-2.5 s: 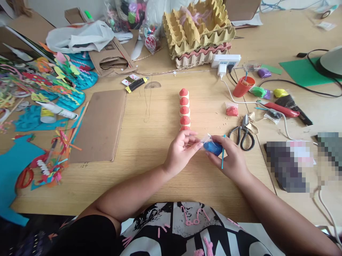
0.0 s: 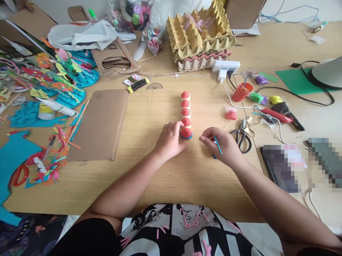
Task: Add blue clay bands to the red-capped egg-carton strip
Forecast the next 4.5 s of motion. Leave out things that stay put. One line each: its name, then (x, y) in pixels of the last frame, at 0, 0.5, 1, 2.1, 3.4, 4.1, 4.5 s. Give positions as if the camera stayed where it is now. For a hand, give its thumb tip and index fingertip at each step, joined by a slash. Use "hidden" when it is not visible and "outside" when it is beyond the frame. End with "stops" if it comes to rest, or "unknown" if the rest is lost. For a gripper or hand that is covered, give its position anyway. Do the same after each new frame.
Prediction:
thin blue sculpting tool: (218, 145) (213, 140) (215, 136) (215, 133) (208, 133) (210, 125) (210, 133)
blue clay band: (186, 138) (189, 136) (191, 131) stops
left hand: (182, 141)/(183, 127) (187, 137)/(187, 129) (192, 134)/(187, 122) (191, 133)/(185, 120) (192, 134)/(184, 119) (182, 123)/(189, 125) (182, 123)/(189, 126)
right hand: (197, 137)/(203, 141) (194, 130)/(198, 134) (199, 128)/(200, 132) (201, 123)/(202, 129) (196, 130)/(198, 132) (210, 119)/(203, 122) (200, 130)/(200, 130)

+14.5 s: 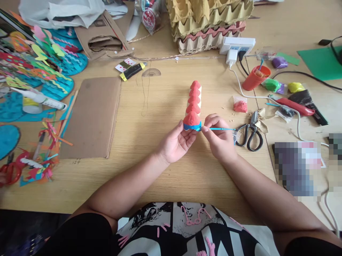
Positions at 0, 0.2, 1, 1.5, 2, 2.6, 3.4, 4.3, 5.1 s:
thin blue sculpting tool: (216, 129) (216, 129) (214, 127) (214, 126) (213, 127) (213, 126) stops

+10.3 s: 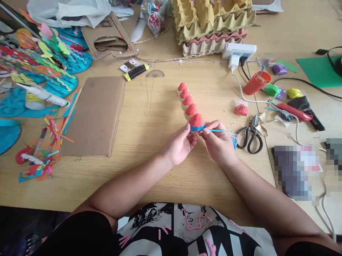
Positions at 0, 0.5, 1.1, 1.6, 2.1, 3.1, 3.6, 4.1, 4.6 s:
red-capped egg-carton strip: (190, 106) (189, 106) (190, 107) (190, 106) (188, 106) (182, 105) (184, 106) (186, 107) (182, 108)
thin blue sculpting tool: (214, 131) (214, 130) (215, 129) (214, 130) (213, 131) (213, 124) (216, 131) (215, 130) (217, 133)
right hand: (204, 129)/(207, 131) (204, 129)/(208, 130) (205, 127)/(208, 128) (203, 129)/(207, 130) (201, 131)/(205, 130) (214, 122)/(219, 125) (205, 129)/(209, 130) (203, 127)/(205, 130) (203, 127)/(208, 133)

